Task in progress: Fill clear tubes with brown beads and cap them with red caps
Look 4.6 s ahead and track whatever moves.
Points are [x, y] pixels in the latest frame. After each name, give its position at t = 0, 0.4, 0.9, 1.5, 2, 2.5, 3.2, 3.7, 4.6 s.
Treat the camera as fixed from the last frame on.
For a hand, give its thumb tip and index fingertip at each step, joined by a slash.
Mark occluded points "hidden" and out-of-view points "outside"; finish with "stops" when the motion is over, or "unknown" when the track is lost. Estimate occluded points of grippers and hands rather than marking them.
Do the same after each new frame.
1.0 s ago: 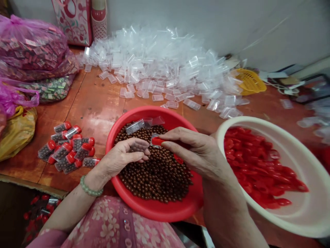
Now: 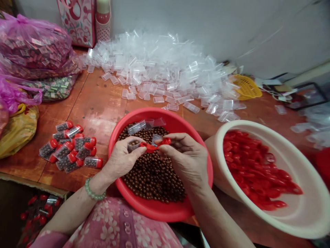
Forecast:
clear tube of brown beads: [134, 145] [134, 144] [137, 146] [137, 150] [138, 152] [141, 155] [136, 153] stops
red cap: [150, 147] [146, 145] [141, 137] [139, 141] [140, 144] [141, 149] [136, 144] stops
left hand: [148, 149]/[147, 146] [149, 147]/[147, 139] [158, 155]/[150, 149] [154, 156]/[152, 157] [156, 160]/[151, 159] [148, 164]/[148, 164] [152, 161]/[150, 158] [149, 158]/[145, 163] [151, 161]/[145, 160]
right hand: [157, 145]/[163, 138] [149, 151]/[139, 139] [140, 141]/[138, 132] [142, 143]/[140, 137] [143, 147]/[140, 144] [144, 152]/[140, 150] [128, 163]/[133, 138] [127, 164]/[130, 136] [143, 150]/[139, 144]

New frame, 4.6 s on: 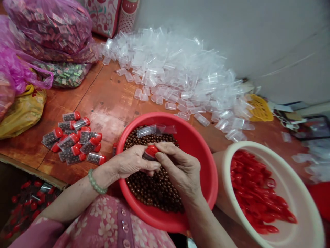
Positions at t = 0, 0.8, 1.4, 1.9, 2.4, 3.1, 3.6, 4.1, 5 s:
red cap: [152, 149] [149, 148] [151, 150] [147, 147] [145, 144] [145, 151] hidden hidden hidden
clear plastic tube: [147, 130] [147, 130] [147, 130] [147, 130] [147, 130] [147, 130] [146, 130] [144, 132] [165, 159]
left hand: [169, 169]/[158, 167] [170, 166]/[165, 159] [155, 140]/[166, 156] [147, 139]/[152, 153] [144, 131]/[154, 150] [148, 140]/[158, 145] unknown
right hand: [157, 155]/[154, 148] [137, 166]/[148, 142] [140, 165]/[151, 142] [136, 164]/[147, 142] [136, 162]/[146, 138] [138, 167]/[147, 143] [154, 134]/[150, 126] [150, 134]/[150, 135] [179, 175]/[172, 154]

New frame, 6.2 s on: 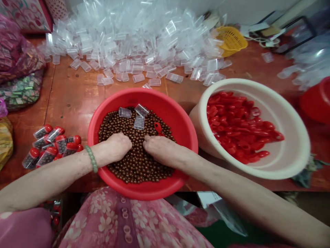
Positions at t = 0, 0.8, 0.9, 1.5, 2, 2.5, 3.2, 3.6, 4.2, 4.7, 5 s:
clear plastic tube: hidden [132, 145] [132, 147] [127, 137] [120, 136] [117, 138] [117, 139] [117, 138] [111, 131] [114, 132] [115, 131]
left hand: [123, 146]/[123, 149] [134, 159]/[138, 145] [136, 159]/[139, 144] [133, 149]/[137, 137] [127, 143]/[131, 131] [127, 149]/[129, 137] [116, 146]/[128, 133] [123, 143]/[128, 135] [119, 132]/[122, 125] [124, 134]/[126, 128] [125, 134]/[127, 129]
right hand: [151, 147]/[147, 150] [145, 149]/[143, 143] [145, 148]/[144, 143] [140, 150]/[139, 146] [146, 147]/[136, 134] [129, 138]/[117, 136] [126, 138]/[119, 129] [123, 139]/[123, 134] [145, 116]/[143, 115] [155, 121]/[151, 120] [155, 131]/[154, 126]

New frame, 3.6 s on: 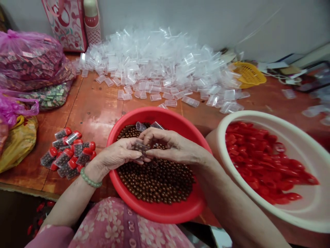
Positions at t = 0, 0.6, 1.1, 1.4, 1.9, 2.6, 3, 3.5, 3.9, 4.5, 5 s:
clear plastic tube: [140, 150] [135, 143] [136, 144] [136, 144] [135, 146] [134, 144] [136, 145] [130, 144] [129, 143] [126, 142] [125, 141]
red cap: [177, 146] [177, 146] [177, 146] [172, 142] [157, 134] [132, 137] [134, 139] [126, 136] [124, 135] [127, 131] [125, 129]
left hand: [146, 156]/[149, 149] [144, 146]/[146, 139] [146, 148]/[147, 142] [146, 148]/[147, 143] [148, 153]/[147, 145] [145, 151]/[147, 148] [144, 151]/[143, 150] [143, 144]/[141, 144] [137, 140]/[141, 142] [127, 126]/[137, 138] [127, 126]/[133, 137]
right hand: [145, 152]/[145, 148] [166, 134]/[163, 132] [173, 139]/[169, 138] [171, 149]/[170, 144] [158, 138]/[151, 127] [139, 141]/[135, 140] [140, 143]/[137, 143] [127, 161]/[129, 135] [127, 149]/[128, 133] [139, 138]/[145, 129] [132, 141]/[146, 120]

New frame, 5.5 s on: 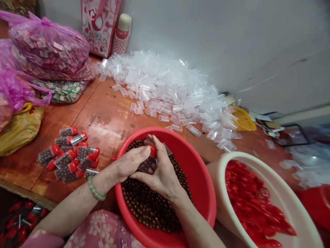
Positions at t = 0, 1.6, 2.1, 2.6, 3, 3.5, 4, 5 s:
clear plastic tube: hidden hidden [160, 182] [162, 172] [155, 169] [160, 182] [157, 180] [153, 176]
right hand: [131, 171]/[149, 136] [155, 174]/[151, 156] [158, 192]/[155, 176] [159, 179]/[157, 171] [160, 184]/[155, 174] [172, 200]/[164, 176] [232, 173]/[248, 162] [284, 191]/[278, 183]

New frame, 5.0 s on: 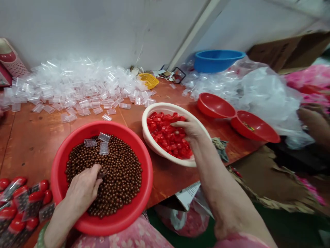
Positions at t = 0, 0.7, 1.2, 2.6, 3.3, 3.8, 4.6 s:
clear plastic tube: [101, 174] [90, 169] [92, 169] [82, 171] [85, 171] [88, 169] [89, 172]
handful of red caps: [180, 127] [117, 149] [102, 147] stops
left hand: [98, 177]/[101, 171] [97, 174]/[97, 167] [96, 174]/[96, 168] [90, 174]/[94, 166] [91, 178]/[95, 174] [92, 175]/[94, 170] [94, 178]/[98, 174]
right hand: [169, 125]/[167, 121] [120, 158]/[113, 147] [95, 163]/[90, 162] [86, 174]/[83, 173] [86, 177]/[90, 175] [92, 176]/[94, 169] [86, 183]/[96, 179]

